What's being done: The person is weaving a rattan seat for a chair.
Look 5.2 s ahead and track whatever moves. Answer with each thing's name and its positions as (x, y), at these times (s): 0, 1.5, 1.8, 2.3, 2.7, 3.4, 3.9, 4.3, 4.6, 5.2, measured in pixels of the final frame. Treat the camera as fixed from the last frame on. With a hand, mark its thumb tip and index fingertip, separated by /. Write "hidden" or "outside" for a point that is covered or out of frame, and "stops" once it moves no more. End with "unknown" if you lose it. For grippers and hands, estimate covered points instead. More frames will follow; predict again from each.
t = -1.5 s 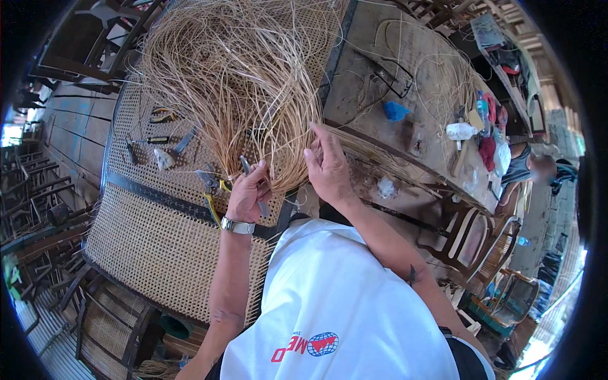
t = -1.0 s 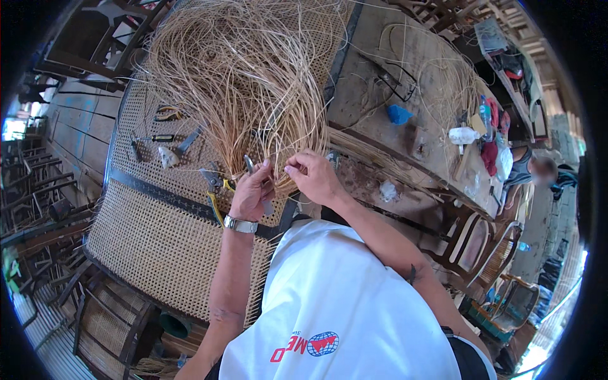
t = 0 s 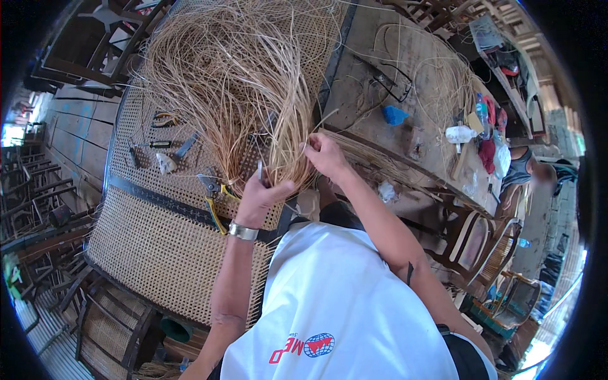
large bundle of rattan strands: (245, 84) (237, 97) (239, 97) (236, 96) (234, 96) (241, 81) stops
single rattan strand: (318, 126) hidden hidden hidden hidden (389, 259) (322, 209) (320, 194) (343, 205) (334, 209)
small metal knife: (261, 178) (252, 200) (253, 199) (252, 194) (253, 193) (268, 157) (297, 199) (316, 228) (323, 216) (310, 217)
left hand: (284, 175)/(281, 174) (259, 176)/(261, 179) (258, 172)/(261, 177) (257, 167)/(262, 174) (260, 168)/(264, 173) (288, 154)/(286, 158) (289, 207)/(270, 207) (333, 221)/(335, 229) (332, 202)/(335, 201) (322, 205)/(324, 207)
right hand: (304, 142)/(311, 138) (272, 159)/(274, 154) (276, 158)/(278, 151) (279, 161)/(278, 152) (278, 160)/(278, 156) (427, 260)/(426, 266) (418, 211)/(414, 215) (419, 219)/(417, 226) (420, 226)/(417, 231) (344, 217)/(343, 213)

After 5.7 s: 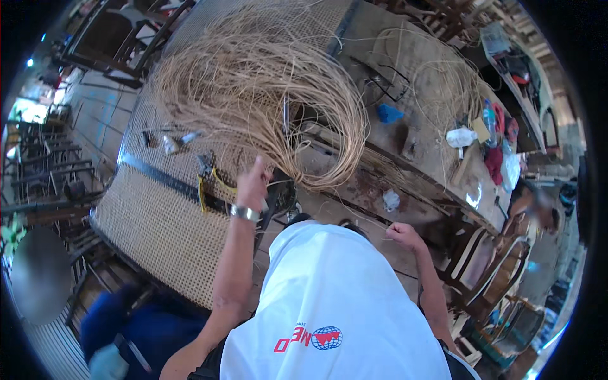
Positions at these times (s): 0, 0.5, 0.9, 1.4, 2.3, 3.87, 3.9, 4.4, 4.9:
large bundle of rattan strands: (261, 95) (254, 71) (232, 49) (228, 54) (230, 66) (224, 73) stops
single rattan strand: (351, 209) (344, 195) (350, 204) (322, 188) (325, 206) (360, 212) (358, 210) (359, 227) (366, 225)
left hand: (264, 161)/(270, 176) (277, 127)/(282, 138) (210, 71)/(209, 80) (208, 73)/(207, 84) (203, 103)/(209, 113) (209, 132)/(200, 131) (204, 124)/(194, 124) (358, 224)/(354, 213) (362, 215)/(356, 211)
right hand: (388, 231)/(389, 235) (390, 237)/(390, 242) (405, 261)/(408, 264) (374, 213)/(380, 206) (396, 258)/(398, 258) (453, 271)/(455, 275) (453, 274)/(454, 279) (363, 230)/(361, 231) (376, 232)/(374, 230)

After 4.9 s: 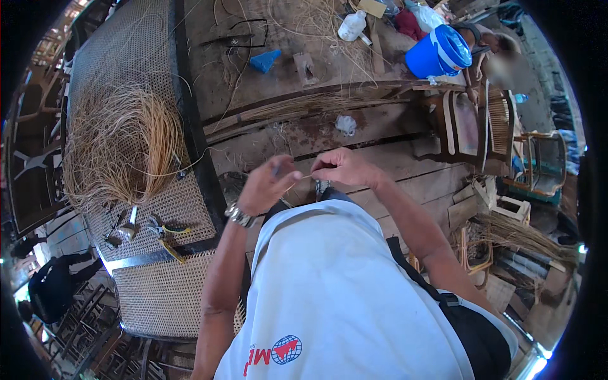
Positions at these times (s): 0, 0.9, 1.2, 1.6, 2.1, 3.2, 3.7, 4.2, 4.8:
single rattan strand: (306, 178) (255, 194) (270, 205) (288, 253) (251, 175) (269, 181) (297, 152) (263, 189) (215, 244)
small metal knife: (276, 171) (234, 244) (234, 233) (233, 217) (232, 192) hidden (269, 244) (245, 252) (209, 263)
blue cloth pad: (265, 61) (265, 61) (265, 61) (266, 63) (255, 161) (269, 233) (274, 219) (272, 63) (227, 237)
left hand: (292, 174)/(287, 173) (238, 233)/(240, 234) (274, 267)/(277, 271) (290, 264)/(295, 271) (245, 180)/(262, 191) (279, 310)/(270, 315) (274, 232)/(283, 234) (324, 330)/(323, 333) (216, 242)/(216, 243)
right hand: (321, 176)/(320, 175) (305, 96)/(303, 77) (277, 73)/(261, 52) (265, 66)/(264, 59) (269, 167)/(231, 156) (273, 222)/(268, 224) (280, 210)/(272, 211) (280, 68)/(275, 62) (221, 242)/(221, 240)

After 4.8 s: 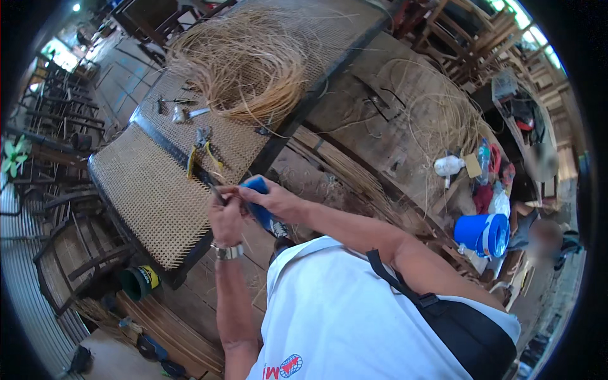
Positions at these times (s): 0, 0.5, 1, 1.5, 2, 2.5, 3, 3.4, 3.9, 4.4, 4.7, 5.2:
single rattan strand: (237, 190) (258, 232) (210, 272) (244, 238) (287, 196) (268, 211) (337, 132) (271, 146) (228, 185) (242, 146) (259, 123) (228, 153)
small metal knife: (218, 195) (155, 261) (117, 311) (177, 269) (219, 194) (143, 227) (182, 189) (216, 162) (206, 225) (197, 220) (167, 240) (178, 193)
blue cloth pad: (256, 193) (354, 223) (370, 143) (375, 141) stops
left hand: (239, 190)/(238, 190) (103, 254)/(97, 247) (99, 298)/(101, 289) (177, 251)/(173, 244) (233, 183)/(234, 181) (148, 213)/(150, 211) (87, 79)/(83, 75) (229, 159)/(231, 170) (217, 221)/(220, 225) (207, 212)/(208, 219) (176, 226)/(181, 232) (182, 180)/(188, 187)
right hand: (245, 192)/(242, 192) (358, 227)/(353, 219) (363, 154)/(371, 133) (342, 148)/(356, 129) (331, 206)/(328, 208) (358, 207)/(358, 208) (344, 144)/(342, 146) (270, 162)/(271, 163) (234, 163)/(235, 163) (300, 51)/(299, 54) (385, 16)/(382, 15) (266, 105)/(257, 103)

